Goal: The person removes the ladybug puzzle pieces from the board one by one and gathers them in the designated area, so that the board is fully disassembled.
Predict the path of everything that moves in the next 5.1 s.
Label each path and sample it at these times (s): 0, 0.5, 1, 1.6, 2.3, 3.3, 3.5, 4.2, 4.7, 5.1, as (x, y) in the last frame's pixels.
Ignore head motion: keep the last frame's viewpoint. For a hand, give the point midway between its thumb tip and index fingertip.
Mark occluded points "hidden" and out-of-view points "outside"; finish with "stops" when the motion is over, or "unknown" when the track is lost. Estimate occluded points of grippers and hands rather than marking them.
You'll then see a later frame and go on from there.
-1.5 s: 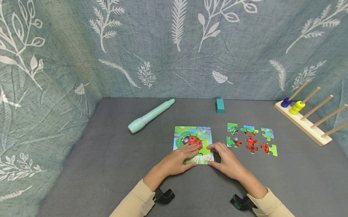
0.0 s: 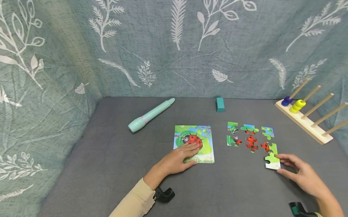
green and white edge puzzle piece with two tabs: (195, 159) (195, 159) (195, 159) (195, 159) (193, 157) (194, 154) (201, 152) (247, 158) (253, 160) (251, 160)
right hand: (265, 160) (264, 162) (254, 153) (196, 149) (187, 153) (188, 153) (195, 151) (238, 156) (244, 158) (244, 155)

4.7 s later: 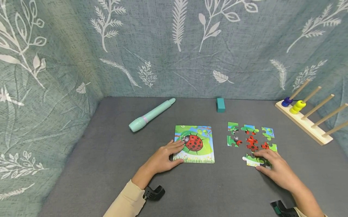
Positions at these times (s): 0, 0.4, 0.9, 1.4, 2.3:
right hand: (244, 159) (244, 156) (223, 151) (189, 149) unknown

